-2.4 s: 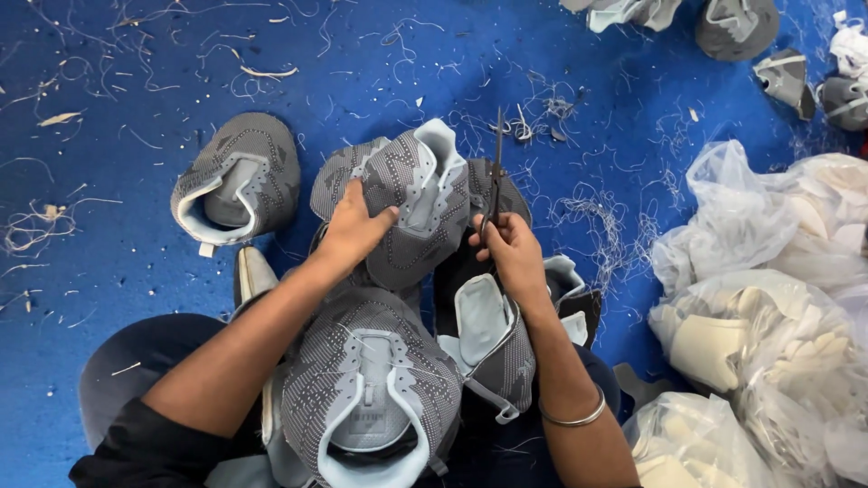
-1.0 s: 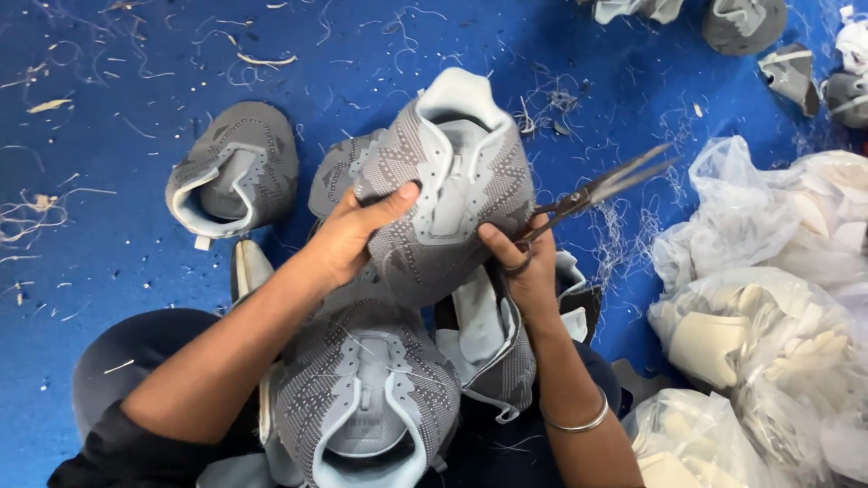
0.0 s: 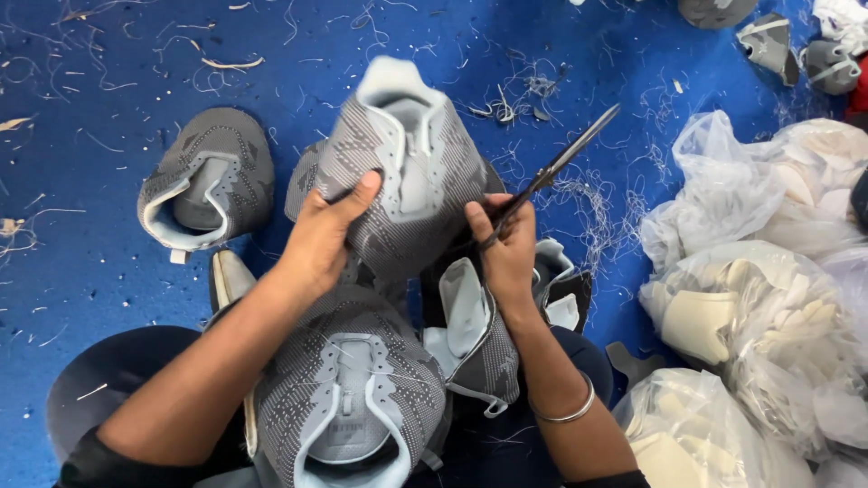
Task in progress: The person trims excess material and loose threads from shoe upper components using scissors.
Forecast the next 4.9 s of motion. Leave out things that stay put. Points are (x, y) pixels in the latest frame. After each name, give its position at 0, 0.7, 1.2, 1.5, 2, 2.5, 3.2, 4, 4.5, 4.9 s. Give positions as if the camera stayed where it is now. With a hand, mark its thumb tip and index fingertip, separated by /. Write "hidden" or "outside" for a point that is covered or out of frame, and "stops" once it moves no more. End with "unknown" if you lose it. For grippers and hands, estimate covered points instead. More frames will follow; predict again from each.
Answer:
grey knit shoe upper: (404, 169) (350, 126) (366, 132) (371, 142) (369, 140) (405, 210) (341, 161) (345, 161) (340, 159) (335, 159)
black-handled metal scissors: (545, 176) (425, 201) (430, 195) (428, 192) (508, 174) (510, 187) (441, 195) (428, 199) (439, 193) (424, 203)
left hand: (373, 181)/(381, 168) (308, 136)/(317, 120) (339, 156)/(345, 140) (343, 162)/(352, 150) (332, 154)/(335, 134) (379, 205)/(393, 204) (314, 152)/(323, 144) (320, 155)/(333, 149) (315, 149)/(332, 147) (308, 145)/(316, 129)
right hand: (473, 209)/(491, 200) (428, 243)/(458, 236) (418, 244)/(453, 242) (423, 237)/(459, 238) (467, 219)/(476, 228) (444, 235)/(479, 210) (424, 244)/(467, 237) (421, 245)/(463, 244) (429, 235)/(469, 245) (414, 246)/(464, 247)

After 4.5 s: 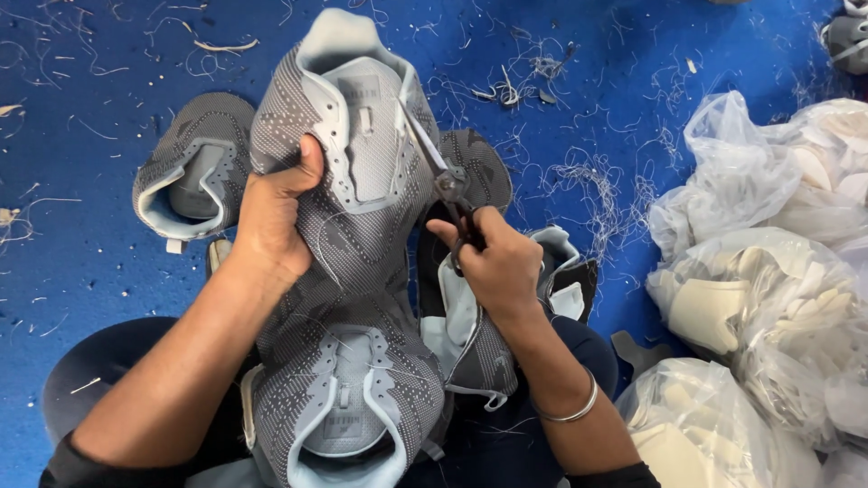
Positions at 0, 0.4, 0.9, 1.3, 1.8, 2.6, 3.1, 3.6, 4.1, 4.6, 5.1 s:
grey knit shoe upper: (345, 149) (339, 149) (339, 156) (338, 148) (301, 120) (377, 159) (329, 133) (322, 143) (399, 167) (428, 182) (426, 202)
black-handled metal scissors: (446, 184) (430, 195) (427, 195) (447, 187) (428, 200) (420, 236) (479, 193) (501, 178) (454, 204) (498, 191) (537, 176)
left hand: (319, 139)/(336, 137) (310, 135)/(320, 118) (312, 136)/(318, 118) (298, 125)/(315, 113) (250, 115)/(271, 86) (378, 221)/(387, 202) (329, 185)/(334, 155) (299, 156)/(317, 129) (389, 235)/(399, 207) (436, 265)/(429, 227) (354, 169)/(322, 121)
right hand: (435, 228)/(476, 238) (420, 239)/(471, 240) (430, 227)/(473, 232) (428, 242)/(472, 243) (425, 238)/(467, 235) (408, 251)/(438, 249) (426, 239)/(450, 232) (451, 225)/(468, 220) (409, 262)/(426, 244) (437, 266)/(445, 215) (483, 236)/(460, 218)

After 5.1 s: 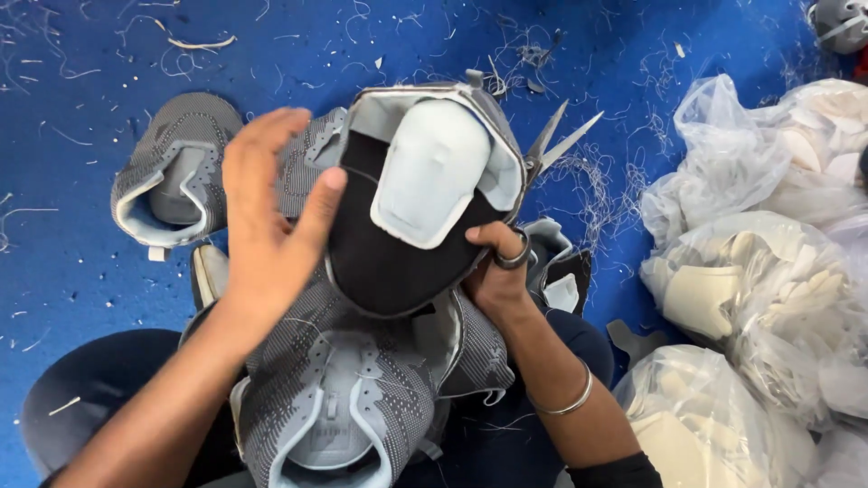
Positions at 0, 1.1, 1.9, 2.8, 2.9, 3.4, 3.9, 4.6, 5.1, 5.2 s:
grey knit shoe upper: (418, 197) (427, 175) (320, 152) (335, 156) (325, 149) (283, 129) (279, 132) (297, 132) (299, 134) (305, 136)
black-handled metal scissors: (533, 165) (494, 203) (428, 191) (432, 186) (456, 178) (407, 207) (406, 208) (400, 216) (438, 181) (445, 178)
left hand: (338, 171)/(300, 121) (393, 240)/(394, 213) (303, 176)/(296, 153) (314, 182)/(309, 153) (304, 178)/(299, 151) (269, 157)/(254, 124) (284, 160)/(254, 126) (296, 163)/(270, 128) (289, 162)/(271, 124) (294, 163)/(276, 122)
right hand: (478, 229)/(454, 211) (450, 221)/(475, 214) (433, 232)/(465, 214) (439, 222)/(467, 222) (440, 218)/(475, 224) (413, 250)/(458, 242) (415, 240)/(456, 237) (405, 252)/(456, 253) (427, 229)/(479, 228) (428, 224)/(484, 225)

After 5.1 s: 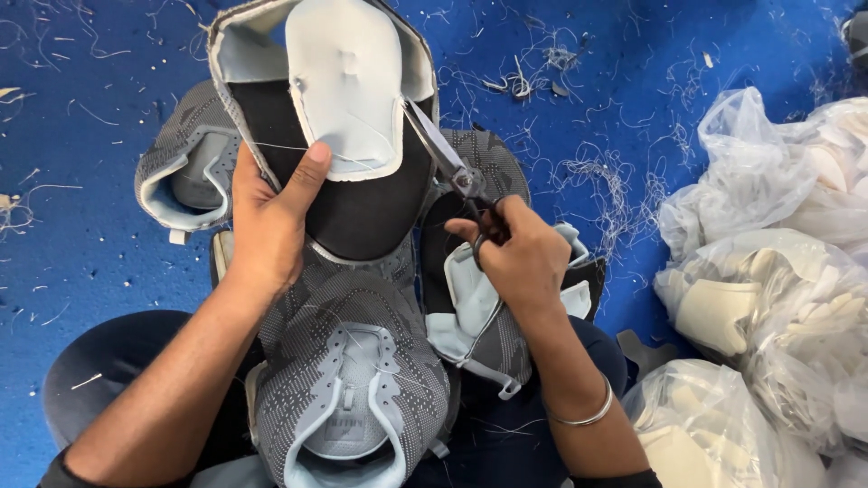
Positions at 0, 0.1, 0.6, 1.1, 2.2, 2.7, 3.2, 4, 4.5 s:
grey knit shoe upper: (330, 122) (335, 124) (345, 124) (415, 173) (319, 100) (330, 104) (354, 139) (398, 137) (355, 122)
black-handled metal scissors: (461, 179) (468, 176) (469, 177) (585, 170) (460, 197) (447, 195) (490, 175) (506, 155) (509, 162)
left hand: (319, 149)/(301, 111) (324, 150)/(307, 109) (326, 151)/(314, 111) (386, 202)/(387, 165) (363, 177)/(291, 131) (374, 184)/(305, 131) (271, 124)/(328, 112) (387, 211)/(338, 95) (306, 139)/(340, 117)
right hand: (447, 226)/(498, 229) (448, 222)/(504, 226) (458, 215)/(503, 227) (491, 213)/(514, 195) (434, 244)/(492, 229) (443, 237)/(478, 239) (463, 231)/(480, 226) (481, 239)/(460, 207) (446, 239)/(453, 215)

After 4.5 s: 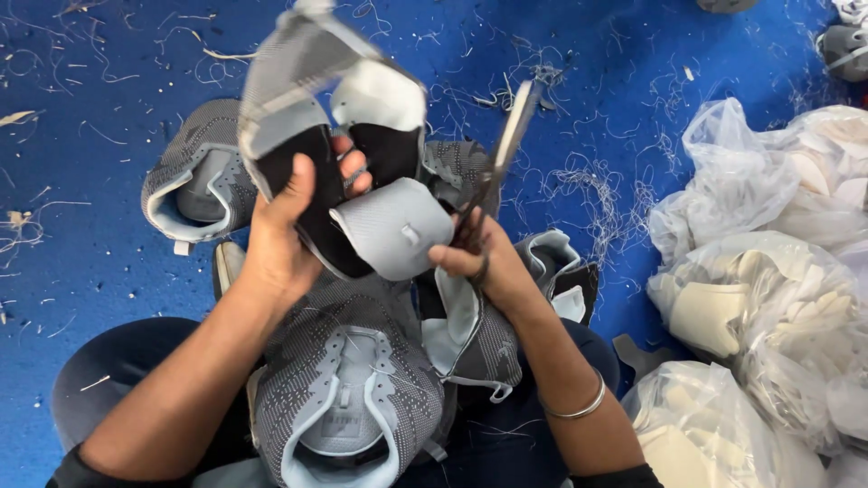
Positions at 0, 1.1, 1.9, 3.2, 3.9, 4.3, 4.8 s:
grey knit shoe upper: (346, 142) (278, 104) (342, 126) (197, 60) hidden hidden hidden
black-handled metal scissors: (494, 176) (443, 206) (509, 169) (559, 192) (541, 193) (546, 187) (538, 196)
left hand: (299, 159)/(331, 138) (327, 185)/(277, 94) (302, 153)/(330, 126) (214, 136)/(203, 139) (447, 130)/(449, 74) (305, 247)/(304, 223) (357, 260)/(354, 208)
right hand: (437, 251)/(444, 228) (431, 250)/(483, 241) (488, 213)/(474, 224) (492, 203)/(487, 203) (481, 209)/(473, 211) (503, 218)/(487, 219) (504, 214)/(487, 218)

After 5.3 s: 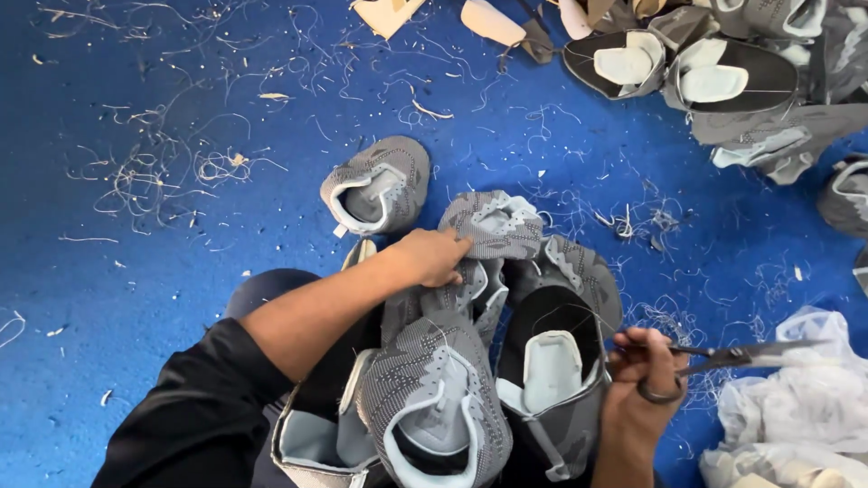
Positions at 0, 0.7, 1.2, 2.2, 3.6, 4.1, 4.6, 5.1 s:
black-handled metal scissors: (726, 358) (659, 312) (644, 290) (659, 267) (566, 257) (567, 269) (562, 263) (575, 245)
left hand: (458, 283)/(469, 240) (456, 279)/(475, 229) (446, 252)/(468, 208) (444, 242)/(463, 199) (538, 226)/(551, 217) (446, 257)/(461, 217) (451, 254)/(463, 208) (461, 234)/(450, 198)
right hand: (656, 337)/(647, 334) (646, 317)/(627, 318) (612, 294)/(595, 294) (630, 266)/(610, 273) (553, 292)/(568, 295) (553, 298)/(576, 307) (549, 288)/(566, 302) (563, 267)/(576, 280)

